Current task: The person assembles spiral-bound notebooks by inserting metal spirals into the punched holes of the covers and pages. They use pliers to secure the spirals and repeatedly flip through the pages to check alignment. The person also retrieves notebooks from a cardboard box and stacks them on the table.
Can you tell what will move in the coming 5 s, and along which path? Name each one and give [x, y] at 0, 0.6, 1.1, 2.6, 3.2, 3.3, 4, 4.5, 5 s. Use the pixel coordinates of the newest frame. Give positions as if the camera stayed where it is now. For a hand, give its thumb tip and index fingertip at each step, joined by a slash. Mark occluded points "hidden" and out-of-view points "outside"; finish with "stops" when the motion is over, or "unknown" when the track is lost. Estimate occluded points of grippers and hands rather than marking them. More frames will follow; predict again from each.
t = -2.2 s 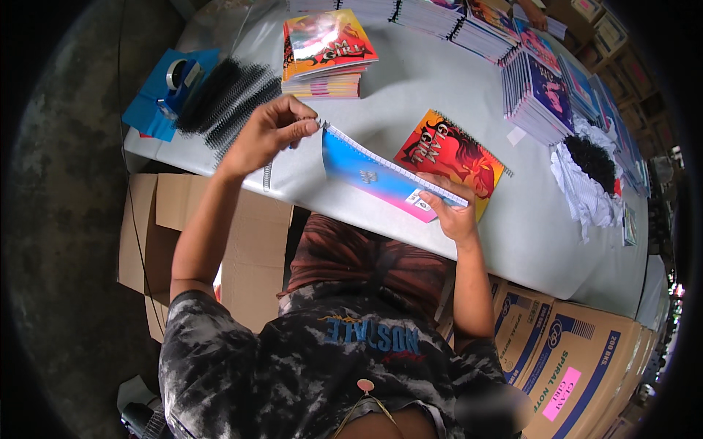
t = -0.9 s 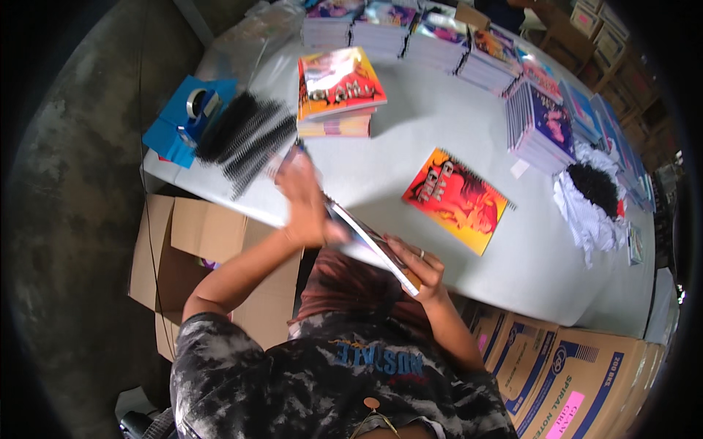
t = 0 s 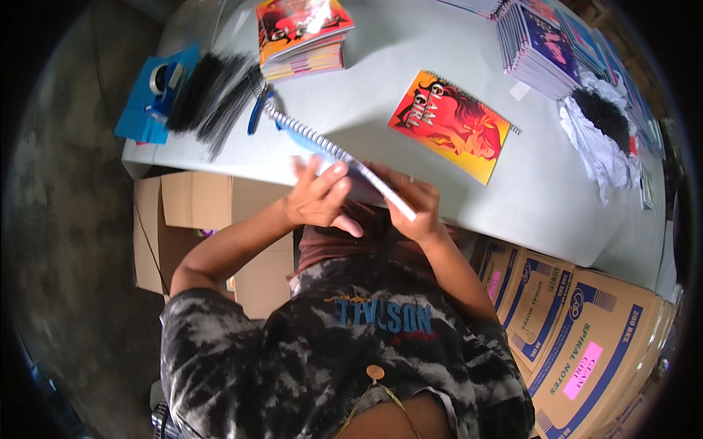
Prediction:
Glam Girl notebook: [346, 170] [344, 166] [334, 148] [396, 190] [452, 135] [454, 132] [451, 116] stops
Glam Girl notebook: [302, 24] [302, 24] [302, 24] [302, 24] [302, 24] [302, 24] [343, 155] [403, 157] [391, 147]
black spiral coil: [305, 132] [315, 138] [319, 128] [436, 174] [434, 163] [435, 163] [433, 145] stops
left hand: [357, 220]/[318, 155] [370, 235]/[352, 180] [357, 247]/[373, 185] [380, 146]/[380, 135] [407, 153]/[395, 116] [409, 160]/[400, 123] [329, 176]/[339, 166] [331, 154]/[340, 138] [229, 75]/[223, 76]
right hand: [376, 189]/[372, 165] [370, 187]/[364, 160] [367, 182]/[363, 154] [387, 153]/[402, 144] [460, 187]/[496, 177] [460, 184]/[496, 169] [375, 202]/[375, 168] [435, 173]/[444, 159] [421, 165]/[420, 140]

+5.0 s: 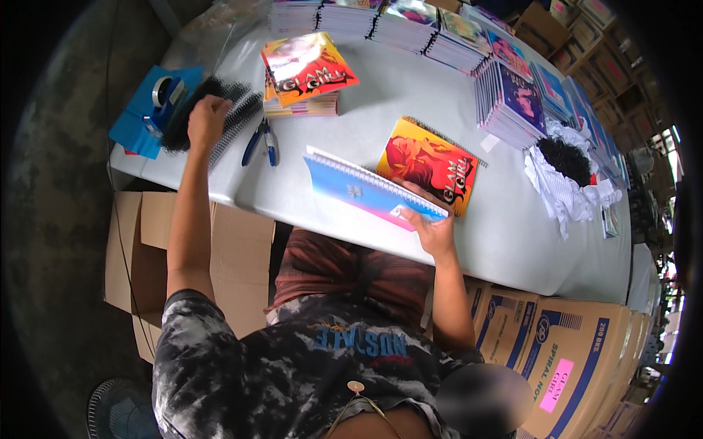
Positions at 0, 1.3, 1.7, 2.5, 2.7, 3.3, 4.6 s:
Glam Girl notebook: [371, 192] [366, 195] [360, 205] [354, 217] [347, 219] [351, 219] [384, 211]
black spiral coil: [220, 115] [277, 148] [286, 139] [285, 161] [294, 167] [314, 175] [406, 173]
left hand: [230, 103]/[223, 103] [304, 167]/[310, 139] [320, 211]/[285, 143] [323, 235]/[291, 173] [329, 237]/[302, 159] [342, 250]/[329, 182] [367, 168]/[373, 159]
right hand: [401, 209]/[402, 187] [401, 209]/[395, 189] [389, 222]/[385, 207] [372, 231]/[372, 213] [368, 231]/[368, 212] [367, 227]/[363, 208] [401, 191]/[402, 171]

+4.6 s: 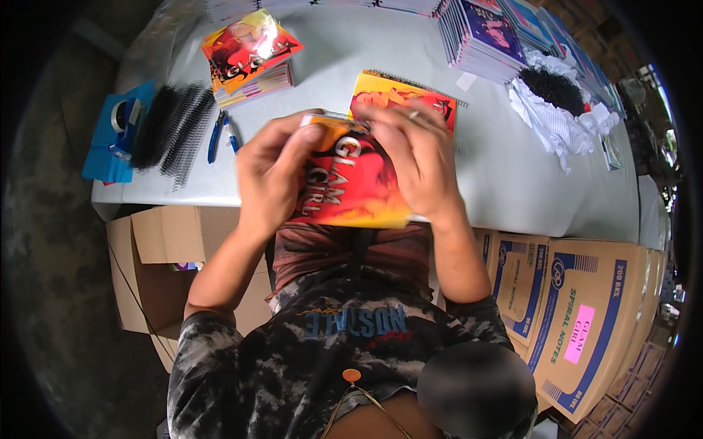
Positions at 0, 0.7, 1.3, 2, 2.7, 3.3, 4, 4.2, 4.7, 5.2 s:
Glam Girl notebook: [351, 176] [397, 117] [408, 115] [401, 113] stops
Glam Girl notebook: [249, 49] [249, 49] [259, 40] [326, 173] [317, 147] [320, 145] [320, 157] [319, 156] [320, 157] [323, 160]
black spiral coil: [368, 128] [417, 87] stops
black spiral coil: hidden hidden hidden hidden [189, 135] [224, 141] [222, 137] [222, 136] [203, 147] [230, 121]
left hand: [316, 134]/[324, 122] [361, 94]/[343, 67] [306, 88]/[290, 52] [284, 171]/[277, 139] [191, 98]/[194, 99] [247, 120]/[251, 144] [259, 132]/[254, 116] [264, 128]/[258, 113] [254, 130]/[259, 117] [282, 135]/[262, 84]
right hand: [362, 149]/[361, 127] [410, 112]/[436, 78] [428, 157]/[469, 135] [372, 181]/[369, 170] [375, 153]/[370, 133] [375, 151]/[370, 133] [372, 160]/[366, 143] [376, 162]/[365, 146] [371, 163]/[367, 144] [372, 175]/[362, 153]

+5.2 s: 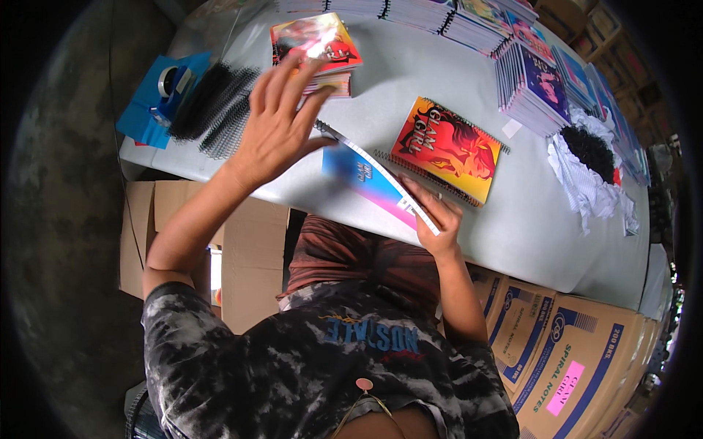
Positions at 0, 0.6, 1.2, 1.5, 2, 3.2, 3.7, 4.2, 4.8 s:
Glam Girl notebook: [379, 181] [355, 210] [354, 210] [353, 217] [353, 203] [402, 160] [399, 199] [445, 146] [457, 147]
black spiral coil: [286, 117] [270, 149] [277, 153] [282, 164] [304, 161] [401, 159] [432, 163] [429, 186] [438, 175]
left hand: [333, 143]/[326, 89] [335, 225]/[291, 150] [339, 240]/[311, 175] [330, 211]/[275, 132] [353, 265]/[345, 204] [397, 241]/[378, 164] [382, 139]/[391, 132] [419, 122]/[392, 81] [414, 172]/[411, 114]
right hand: [411, 202]/[408, 179] [379, 225]/[378, 203] [377, 224]/[378, 203] [371, 225]/[370, 204] [378, 212]/[367, 194] [376, 226]/[401, 160] [398, 158]/[408, 148] [478, 180]/[500, 180] [460, 194]/[498, 180]

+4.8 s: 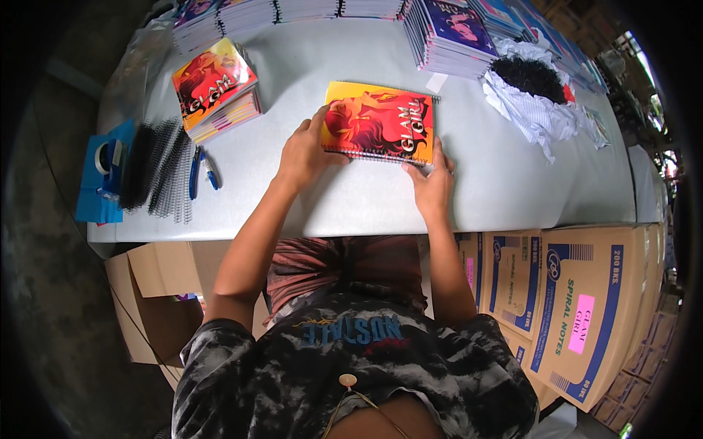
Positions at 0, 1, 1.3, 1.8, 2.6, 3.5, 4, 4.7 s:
Glam Girl notebook: [213, 81] [319, 173] [309, 174] [306, 168] [310, 169] [298, 208] [293, 223] [279, 206]
black spiral coil: [368, 158] [348, 153] stops
black spiral coil: hidden hidden [181, 169] [187, 190] [192, 172] [193, 178] [209, 194] [231, 188]
left hand: [346, 162]/[326, 107] [265, 189]/[252, 155] [191, 150]/[184, 155] [181, 147]/[181, 155] [228, 153]/[228, 141] [273, 222]/[222, 172] [267, 210]/[192, 159] [318, 273]/[294, 219]
right hand: [403, 167]/[438, 139] [352, 185]/[350, 175] [352, 185]/[346, 165] [347, 167]/[340, 145] [353, 171]/[345, 152] [329, 217]/[320, 198] [320, 227]/[308, 209] [313, 216]/[302, 194]

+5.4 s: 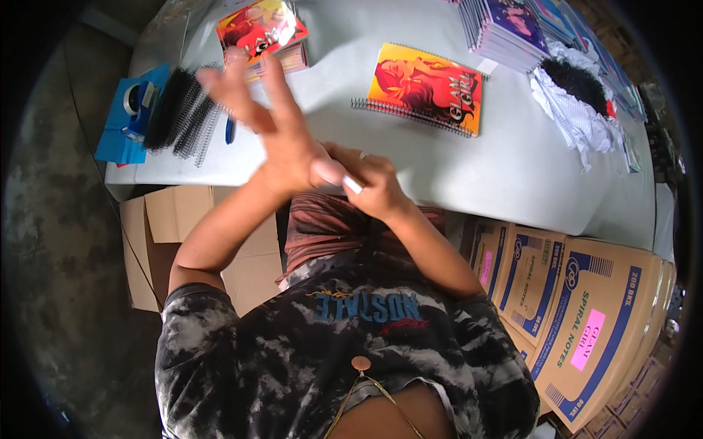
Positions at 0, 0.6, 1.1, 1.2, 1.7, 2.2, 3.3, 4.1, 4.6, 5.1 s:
Glam Girl notebook: [335, 170] [365, 179] [367, 172] [400, 151] [429, 83] [421, 81] stops
Glam Girl notebook: [260, 30] [260, 30] [260, 30] [260, 30] [260, 30] [252, 38] [361, 131] [374, 119] [366, 117] [367, 121]
black spiral coil: [286, 137] [398, 123] [416, 150] [445, 133] [440, 55] [433, 53] stops
black spiral coil: hidden hidden hidden hidden hidden hidden [213, 113] [223, 124] [247, 137] [248, 124]
left hand: [357, 232]/[344, 156] [335, 116]/[344, 109] [344, 127]/[346, 116] [385, 116]/[383, 103] [386, 76]/[375, 79] [249, 71]/[255, 51] [226, 103]/[214, 100] [219, 87]/[226, 96] [264, 80]/[279, 100] [281, 72]/[283, 102]
right hand: [339, 174]/[326, 143] [371, 123]/[371, 113] [365, 140]/[376, 127] [401, 123]/[416, 103] [468, 103]/[471, 101] [457, 106]/[491, 98] [400, 132]/[399, 110] [413, 130]/[411, 109] [407, 127]/[405, 104] [406, 131]/[400, 112]

